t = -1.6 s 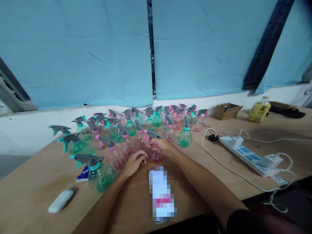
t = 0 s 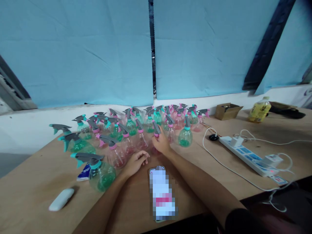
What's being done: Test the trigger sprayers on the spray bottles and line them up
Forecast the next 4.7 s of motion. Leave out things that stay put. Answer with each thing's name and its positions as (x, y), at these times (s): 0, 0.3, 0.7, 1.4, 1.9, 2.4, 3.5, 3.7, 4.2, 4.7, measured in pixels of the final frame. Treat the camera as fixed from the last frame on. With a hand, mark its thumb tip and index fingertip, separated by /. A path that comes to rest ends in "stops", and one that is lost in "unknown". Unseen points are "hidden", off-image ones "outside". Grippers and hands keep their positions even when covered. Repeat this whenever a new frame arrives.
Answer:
pink spray bottle: (157, 138) (157, 137) (155, 134) (153, 133) (153, 131) stops
pink spray bottle: (170, 131) (170, 131) (170, 131) (170, 131) (170, 131) (168, 135) (159, 150) stops
right hand: (155, 137)/(156, 125) (156, 139)/(158, 126) (154, 137)/(158, 127) (157, 138)/(156, 130) (169, 130)/(176, 121) (165, 133)/(169, 122) (156, 143)/(151, 141) stops

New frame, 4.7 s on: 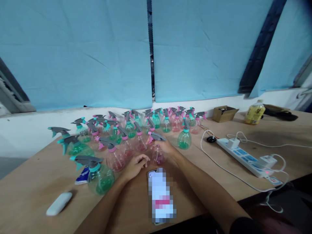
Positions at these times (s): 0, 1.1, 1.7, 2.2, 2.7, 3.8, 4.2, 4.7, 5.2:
pink spray bottle: (158, 151) (166, 137) (166, 133) stops
green spray bottle: (184, 137) (184, 137) (184, 137) (184, 137) (184, 137) (161, 154) (158, 154) stops
right hand: (155, 145)/(151, 144) (164, 138)/(166, 128) (164, 135)/(166, 127) (175, 128)/(182, 117) (183, 130)/(189, 122) (156, 144)/(152, 140) (155, 146)/(150, 144) stops

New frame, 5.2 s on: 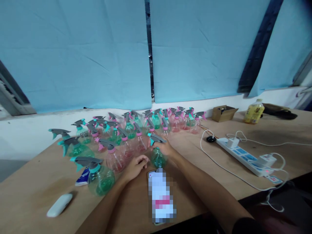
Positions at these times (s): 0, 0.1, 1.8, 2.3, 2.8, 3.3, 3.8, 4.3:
green spray bottle: (158, 154) (158, 154) (181, 138) (179, 137) stops
green spray bottle: (100, 177) (100, 177) hidden hidden (140, 159) (157, 150) (159, 152) (159, 152)
right hand: (154, 146)/(150, 145) (154, 146)/(151, 145) (181, 135)/(185, 127) (182, 135)/(187, 126) (152, 153)/(150, 136) (149, 142)/(144, 137) (153, 144)/(148, 142) (153, 143)/(148, 141)

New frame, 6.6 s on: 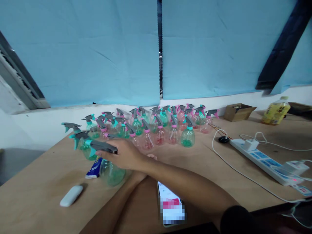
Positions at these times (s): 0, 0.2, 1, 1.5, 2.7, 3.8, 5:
green spray bottle: (112, 168) (110, 173) stops
pink spray bottle: (126, 152) (126, 152) (123, 154) (128, 147) (164, 150) stops
right hand: (98, 154)/(103, 154) (97, 161)/(106, 163) (115, 140)/(115, 129) (127, 134)/(127, 134) (159, 140)/(154, 139) stops

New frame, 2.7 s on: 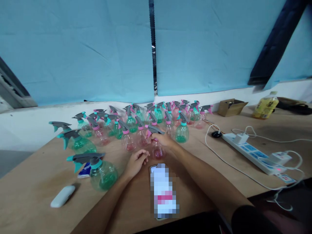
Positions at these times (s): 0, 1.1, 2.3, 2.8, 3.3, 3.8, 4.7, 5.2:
pink spray bottle: (157, 147) (157, 146) (156, 146) (155, 143) (126, 141) (115, 151) (113, 154) (113, 154)
pink spray bottle: (128, 140) (128, 140) (128, 140) (128, 140) (128, 140) (128, 140) (128, 140) (130, 133)
left hand: (148, 152)/(149, 157) (149, 153)/(150, 158) (150, 154)/(151, 159) (150, 155)/(150, 160) (149, 155)/(150, 161) (146, 159)/(150, 158) (146, 153)/(148, 157) (141, 155)/(141, 159)
right hand: (152, 137)/(147, 136) (152, 137)/(148, 136) (152, 136)/(148, 135) (153, 135)/(150, 135) (128, 123)/(126, 127) (106, 145)/(114, 145) (123, 130)/(120, 126) (128, 124)/(123, 121)

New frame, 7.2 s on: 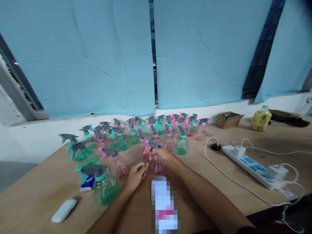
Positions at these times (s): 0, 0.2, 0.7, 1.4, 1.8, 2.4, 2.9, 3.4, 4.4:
pink spray bottle: (157, 161) (158, 161) (157, 161) (155, 160) (148, 157) (141, 156) (134, 155) (130, 155) (129, 154)
left hand: (148, 164)/(146, 173) (148, 164)/(146, 173) (149, 165)/(146, 174) (150, 165)/(152, 172) (149, 165)/(153, 169) (148, 167)/(150, 163) (147, 164)/(144, 155) (145, 162)/(137, 152) (147, 163)/(139, 151)
right hand: (153, 152)/(147, 152) (153, 153)/(147, 152) (153, 153)/(146, 151) (150, 153)/(147, 149) (146, 157)/(145, 146) (145, 156)/(145, 153) (148, 155)/(144, 152) (144, 155)/(141, 146) (146, 153)/(147, 141)

